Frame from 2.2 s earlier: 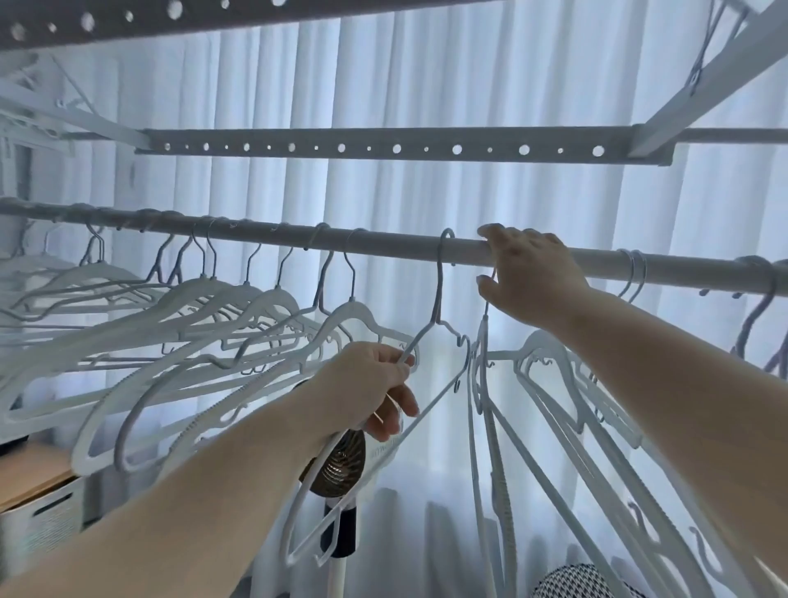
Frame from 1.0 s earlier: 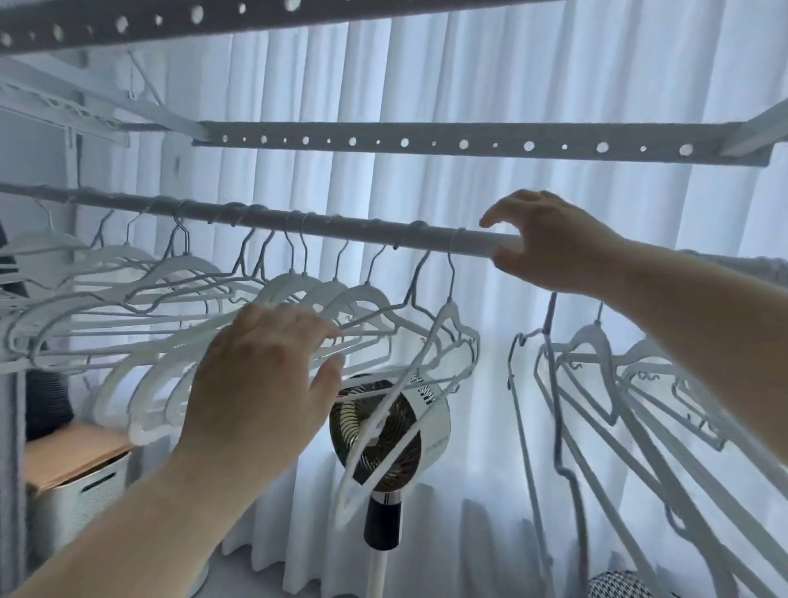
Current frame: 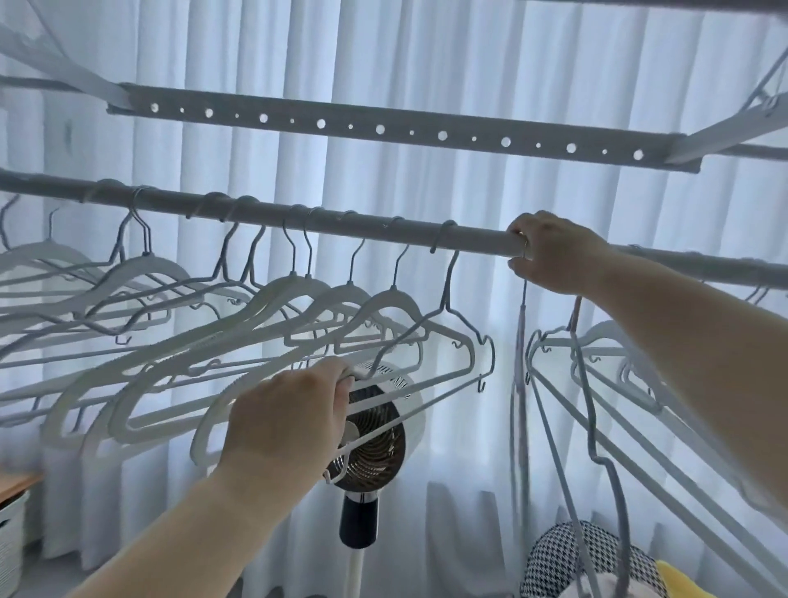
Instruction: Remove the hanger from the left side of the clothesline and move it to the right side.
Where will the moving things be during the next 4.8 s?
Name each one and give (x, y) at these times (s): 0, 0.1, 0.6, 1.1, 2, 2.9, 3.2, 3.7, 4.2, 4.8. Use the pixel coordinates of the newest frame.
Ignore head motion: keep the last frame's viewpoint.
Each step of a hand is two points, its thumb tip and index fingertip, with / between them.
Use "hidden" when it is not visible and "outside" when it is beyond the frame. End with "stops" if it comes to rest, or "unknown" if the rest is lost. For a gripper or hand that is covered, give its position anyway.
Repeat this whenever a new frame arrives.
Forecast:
white plastic hanger: (521, 382) (541, 387) (577, 400) stops
gray wire hanger: (425, 364) (434, 363) (447, 334) (423, 429) outside hidden outside outside (469, 431) (462, 390)
white plastic hanger: (363, 339) (363, 339) (363, 339) (363, 339) (363, 339) (363, 339) (363, 339) (363, 339) (426, 426) (427, 405)
left hand: (353, 354)/(360, 343) (366, 345)/(370, 340) (398, 306)/(400, 342) (382, 388)/(394, 418) outside unknown
right hand: (510, 254)/(510, 234) (518, 257)/(512, 233) (538, 260)/(518, 231) (531, 267)/(516, 229) (411, 498)/(454, 547) unknown

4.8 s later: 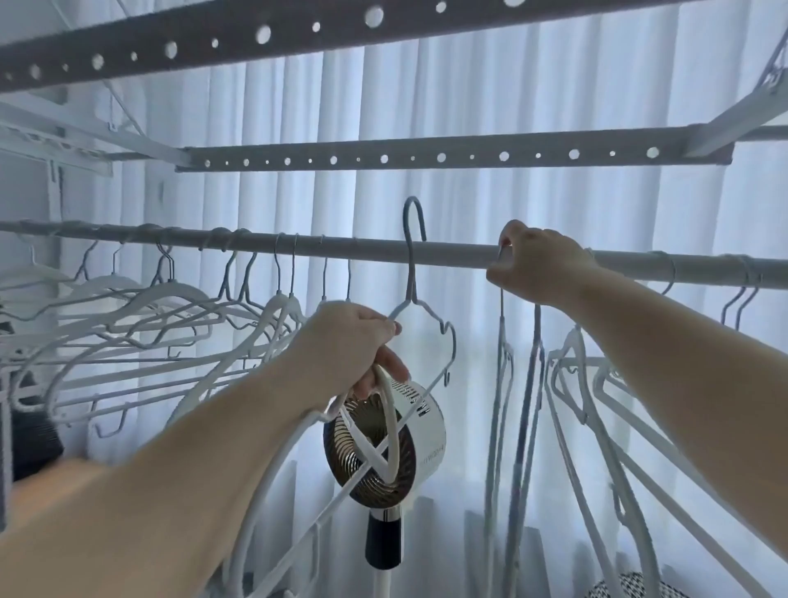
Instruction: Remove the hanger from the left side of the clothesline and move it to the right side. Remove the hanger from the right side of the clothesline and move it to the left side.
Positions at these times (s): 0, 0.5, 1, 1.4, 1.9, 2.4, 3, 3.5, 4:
gray wire hanger: (382, 395) (412, 401) (438, 407) (469, 425) (481, 432) (455, 421) stops
white plastic hanger: (379, 413) (399, 410) (418, 406) (367, 369) (336, 361) (343, 368) (352, 434) (267, 549) outside
right hand: (498, 260)/(501, 248) (506, 271)/(508, 248) (511, 281)/(508, 241) (451, 321)/(412, 317) (453, 304)/(428, 266) (466, 276)/(464, 247) (467, 283)/(466, 243) (358, 352)/(345, 318) outside

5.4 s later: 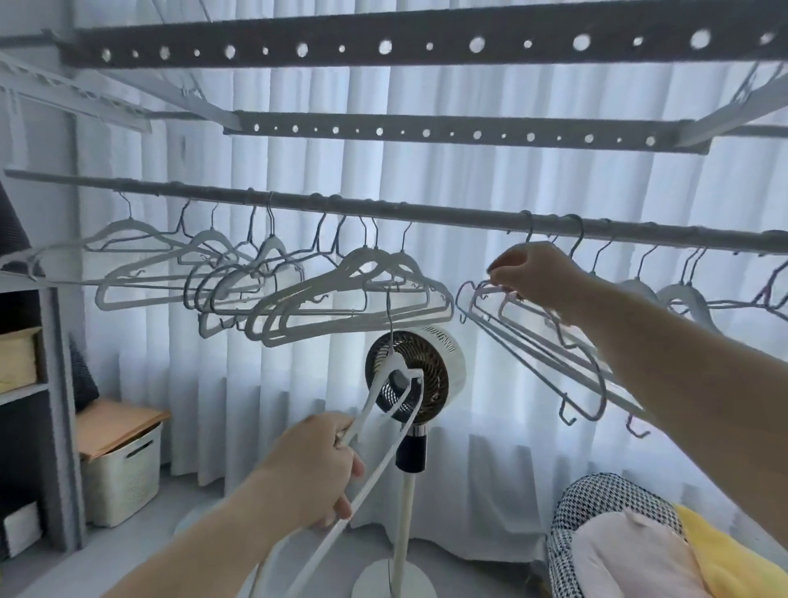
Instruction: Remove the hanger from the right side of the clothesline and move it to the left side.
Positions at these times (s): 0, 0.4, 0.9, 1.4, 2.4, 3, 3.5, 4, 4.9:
white plastic hanger: (376, 425) (428, 344) (443, 305) (460, 302) (469, 307) (465, 298) (477, 313) stops
white plastic hanger: (382, 290) (382, 290) (382, 290) (382, 290) (382, 290) (386, 292) (396, 291) (396, 344) (345, 421)
left hand: (333, 441)/(369, 443) (402, 341)/(420, 325) (423, 303)/(442, 294) (444, 295)/(459, 291) (477, 282)/(463, 301) (362, 294)/(354, 274) (354, 281)/(358, 277) (369, 304)/(373, 312) (224, 383)/(228, 402)
right hand: (495, 273)/(484, 276) (556, 217)/(556, 200) (533, 213)/(527, 201) (521, 231)/(522, 202) (518, 231)/(526, 210) (467, 209)/(470, 186) (465, 230)/(471, 214) (461, 234)/(470, 208) (380, 307)/(377, 317)

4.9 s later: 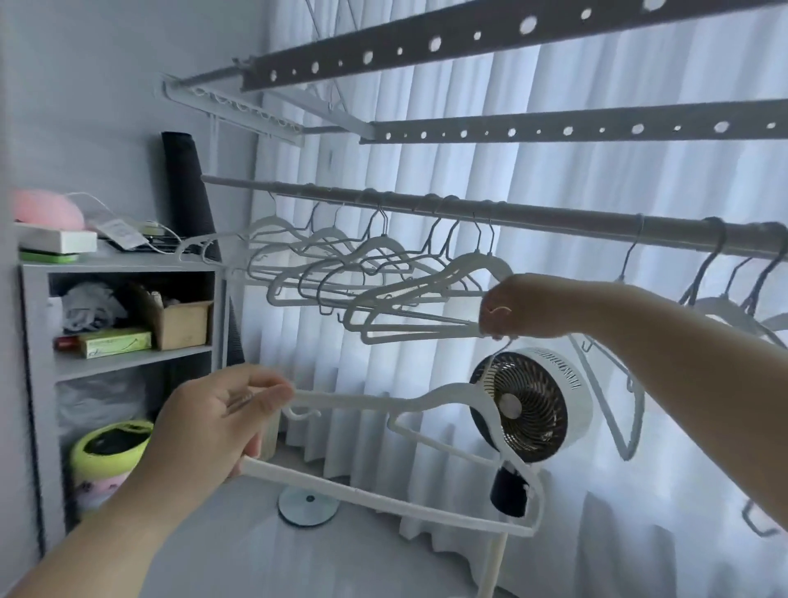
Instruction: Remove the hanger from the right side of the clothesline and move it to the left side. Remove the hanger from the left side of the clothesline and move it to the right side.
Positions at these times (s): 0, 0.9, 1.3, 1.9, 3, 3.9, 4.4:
white plastic hanger: (425, 444) (227, 544) (285, 507) (474, 364) (548, 327) (553, 320) hidden
pair of white plastic hangers: (449, 290) (449, 290) (449, 290) (449, 290) (449, 290) (449, 290) (438, 302)
gray wire hanger: (419, 277) (419, 277) (419, 277) (419, 277) (419, 277) (419, 277) (409, 290)
left hand: (298, 375)/(296, 396) outside/(229, 509) (233, 503)/(243, 537) (443, 354)/(448, 379) (535, 303)/(537, 320) (397, 244)/(404, 241) (363, 271)/(370, 270)
right hand: (480, 321)/(476, 332) (298, 361)/(282, 379) (364, 323)/(350, 335) (664, 221)/(649, 218) (646, 233)/(639, 209) (526, 208)/(523, 189) (464, 211)/(475, 196)

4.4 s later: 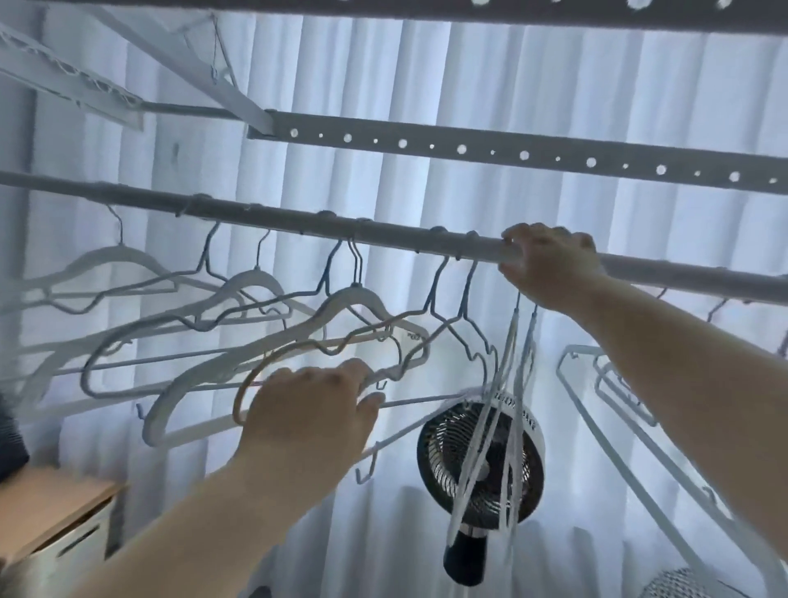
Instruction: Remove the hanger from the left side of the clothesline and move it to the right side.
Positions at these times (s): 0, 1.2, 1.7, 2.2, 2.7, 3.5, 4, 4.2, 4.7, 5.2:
pair of white plastic hangers: (505, 401) (608, 416) stops
gray wire hanger: (431, 376) (466, 391) (430, 506) outside hidden outside (478, 442) (486, 386) (492, 398) (507, 401)
left hand: (386, 368)/(379, 356) (410, 348)/(402, 394) (267, 507)/(258, 571) unknown
right hand: (504, 253)/(503, 230) (564, 277)/(544, 237) (473, 318)/(456, 246) (293, 487)/(313, 505) outside (578, 349)/(556, 334) (573, 280)/(581, 230) (565, 285)/(562, 242) (563, 289)/(560, 234) (567, 284)/(553, 234)

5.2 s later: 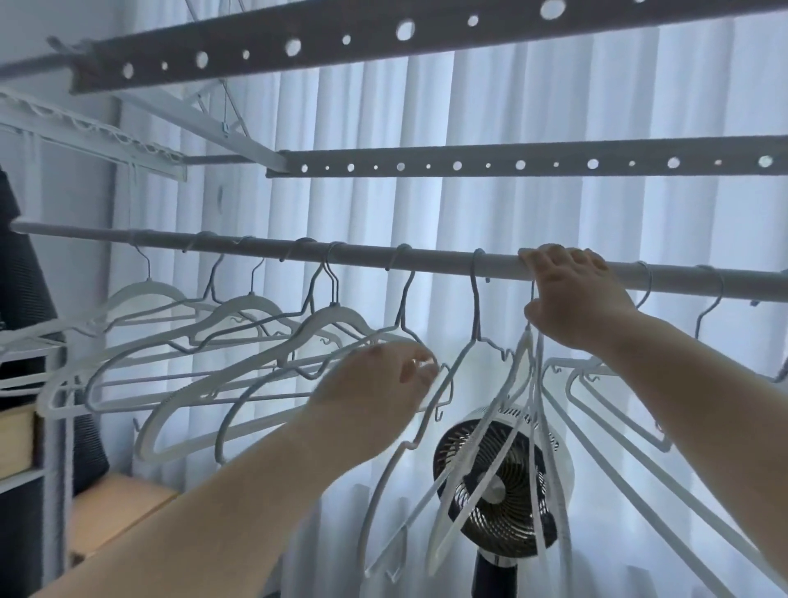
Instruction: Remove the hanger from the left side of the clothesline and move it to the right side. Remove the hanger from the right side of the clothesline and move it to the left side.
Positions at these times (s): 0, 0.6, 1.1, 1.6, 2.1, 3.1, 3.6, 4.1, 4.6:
gray wire hanger: (449, 413) (451, 424) (460, 427) (460, 427) (460, 427) (460, 427) (460, 427) (460, 427) (468, 419)
gray wire hanger: (376, 345) (380, 370) (384, 348) (381, 415) (330, 461) outside outside (315, 581) (370, 415)
left hand: (435, 353)/(435, 349) (286, 370)/(289, 356) (316, 333)/(324, 366) (331, 369)/(343, 399) (153, 428)/(176, 440) outside unknown
right hand: (531, 293)/(519, 243) (464, 274)/(470, 251) (485, 281)/(485, 253) (480, 280)/(479, 250) (355, 323)/(351, 290) (1, 580)/outside (192, 490)/(146, 518) (359, 338)/(350, 345) (473, 310)/(459, 289)

